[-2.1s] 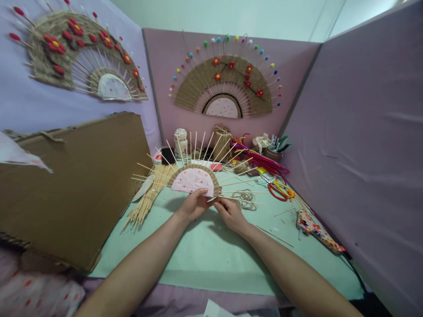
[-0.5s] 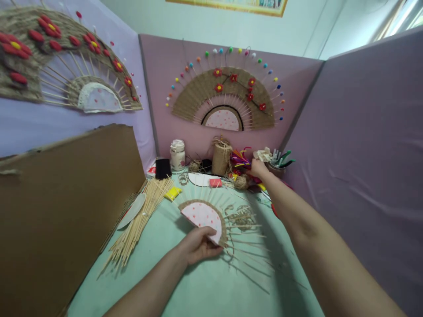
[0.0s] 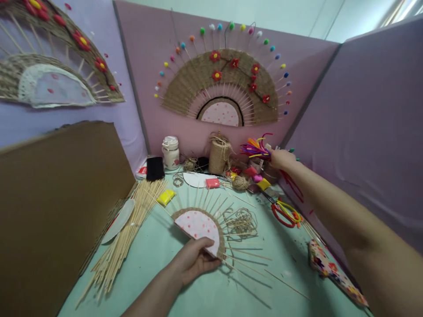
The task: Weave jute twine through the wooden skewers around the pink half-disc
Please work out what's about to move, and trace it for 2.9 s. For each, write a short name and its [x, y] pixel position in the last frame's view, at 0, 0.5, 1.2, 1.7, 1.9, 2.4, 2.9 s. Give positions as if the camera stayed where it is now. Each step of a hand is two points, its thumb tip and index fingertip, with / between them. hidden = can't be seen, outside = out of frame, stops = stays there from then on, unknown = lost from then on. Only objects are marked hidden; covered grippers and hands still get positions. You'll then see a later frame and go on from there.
pink half-disc fan with wooden skewers: [198, 228] [199, 229] [199, 228] [203, 235] stops
bundle of colorful pipe cleaners: [268, 155] [287, 204] stops
long spool of jute twine: hidden hidden [247, 152] [250, 146] [234, 162] [225, 105] [125, 207]
left hand: [214, 242]/[215, 239] [214, 240]/[215, 238] [211, 235]/[215, 245] [213, 192]/[207, 185] [214, 152]/[208, 150] [186, 119]/[194, 113] [85, 254]/[95, 220]

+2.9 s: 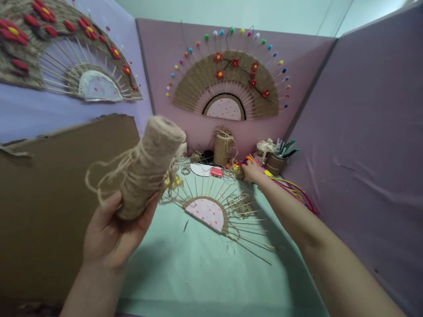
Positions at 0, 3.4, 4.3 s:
pink half-disc fan with wooden skewers: [206, 212] [206, 212] [200, 198]
left hand: [123, 190]/[127, 174] [189, 238]/[194, 230] [205, 205]/[205, 202]
right hand: [244, 177]/[242, 167] [210, 219]/[215, 193] [216, 216]/[218, 197]

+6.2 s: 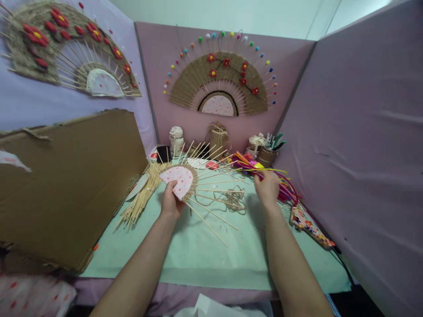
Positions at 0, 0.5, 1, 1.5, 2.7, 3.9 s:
pink half-disc fan with wooden skewers: [178, 180] [180, 180] [182, 181] [189, 181] [196, 173] [190, 174]
bundle of colorful pipe cleaners: [266, 173] [274, 166] [266, 170] stops
left hand: [179, 181]/[182, 177] [180, 182]/[183, 178] [182, 183]/[186, 179] [190, 184]/[192, 179] [198, 176]/[201, 172] [208, 181]/[211, 177]
right hand: [256, 175]/[256, 172] [269, 163]/[267, 161] [250, 169]/[251, 165] [211, 190]/[207, 187] [221, 182]/[219, 177] [214, 191]/[212, 185]

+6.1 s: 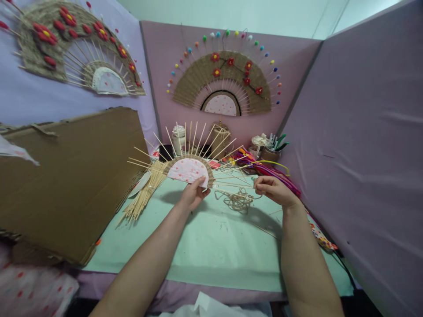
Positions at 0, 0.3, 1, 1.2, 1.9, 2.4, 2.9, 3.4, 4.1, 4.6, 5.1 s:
pink half-disc fan with wooden skewers: [189, 171] [189, 170] [188, 171] [192, 172] [190, 172] [188, 171] [190, 172] [212, 183] [208, 182] [200, 178] [201, 179]
left hand: [205, 177]/[205, 177] [206, 177]/[205, 176] [204, 176]/[206, 175] [207, 179]/[210, 178] [208, 179]/[210, 176] [206, 178]/[205, 177] [207, 178]/[208, 178] [225, 195]/[228, 194] [221, 192]/[224, 191] [214, 186]/[218, 185] [215, 186]/[218, 185]
right hand: [257, 186]/[257, 187] [260, 188]/[259, 187] [218, 217]/[217, 218] [202, 229]/[202, 231] [208, 230]/[207, 232] [250, 182]/[250, 186] [247, 183]/[248, 186] [238, 182]/[237, 185] stops

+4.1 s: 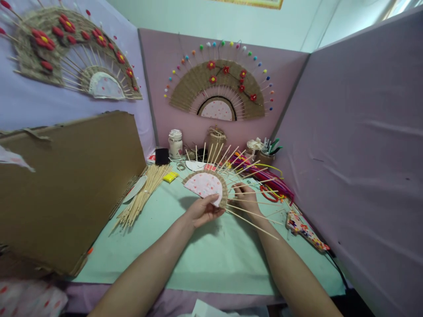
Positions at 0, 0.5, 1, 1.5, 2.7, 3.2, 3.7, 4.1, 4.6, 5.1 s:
pink half-disc fan with wooden skewers: [206, 186] [198, 182] [198, 183] [195, 183] [194, 182] [191, 181] [197, 183] [214, 192] stops
left hand: [218, 196]/[221, 195] [212, 190]/[215, 189] [212, 190]/[215, 189] [210, 188]/[211, 187] [209, 188]/[210, 186] [207, 187]/[208, 186] [211, 189]/[213, 189] [227, 207]/[233, 207] [227, 207]/[231, 207] [225, 204]/[228, 204]
right hand: [234, 186]/[232, 188] [236, 185]/[234, 188] [235, 184]/[234, 188] [239, 182]/[238, 186] [246, 179]/[245, 181] [259, 177]/[260, 175] [251, 179]/[253, 177] [247, 179]/[250, 179] stops

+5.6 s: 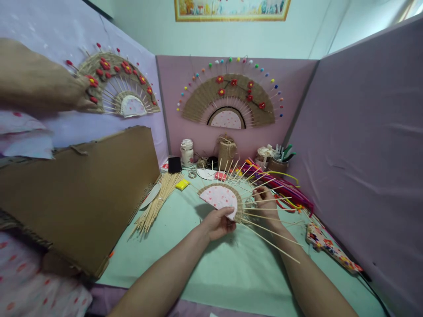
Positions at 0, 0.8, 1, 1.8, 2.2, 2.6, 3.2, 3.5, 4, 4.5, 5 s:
pink half-disc fan with wooden skewers: [220, 199] [222, 197] [222, 197] [208, 187] [207, 189] [210, 188] [228, 200] [227, 199] [225, 196] [221, 195] [226, 198]
loose jute twine strand: [249, 208] [251, 209] [251, 209] [250, 212] [249, 212] [249, 213] [252, 211] [254, 213] stops
left hand: [234, 209]/[235, 208] [236, 213]/[238, 210] [236, 214]/[240, 209] [222, 199]/[224, 194] [221, 200]/[222, 194] [222, 200]/[226, 195] [238, 219]/[246, 213] [236, 216]/[240, 208] [233, 214]/[242, 209] [232, 212]/[238, 205] [233, 217]/[241, 209]
right hand: [253, 191]/[255, 190] [259, 188]/[260, 187] [259, 187]/[261, 187] [271, 184]/[271, 183] [278, 182]/[279, 182] [262, 189]/[264, 186] [257, 190]/[255, 189] [267, 185]/[267, 185] [271, 183]/[274, 183] [268, 185]/[271, 185] [263, 186]/[265, 186]

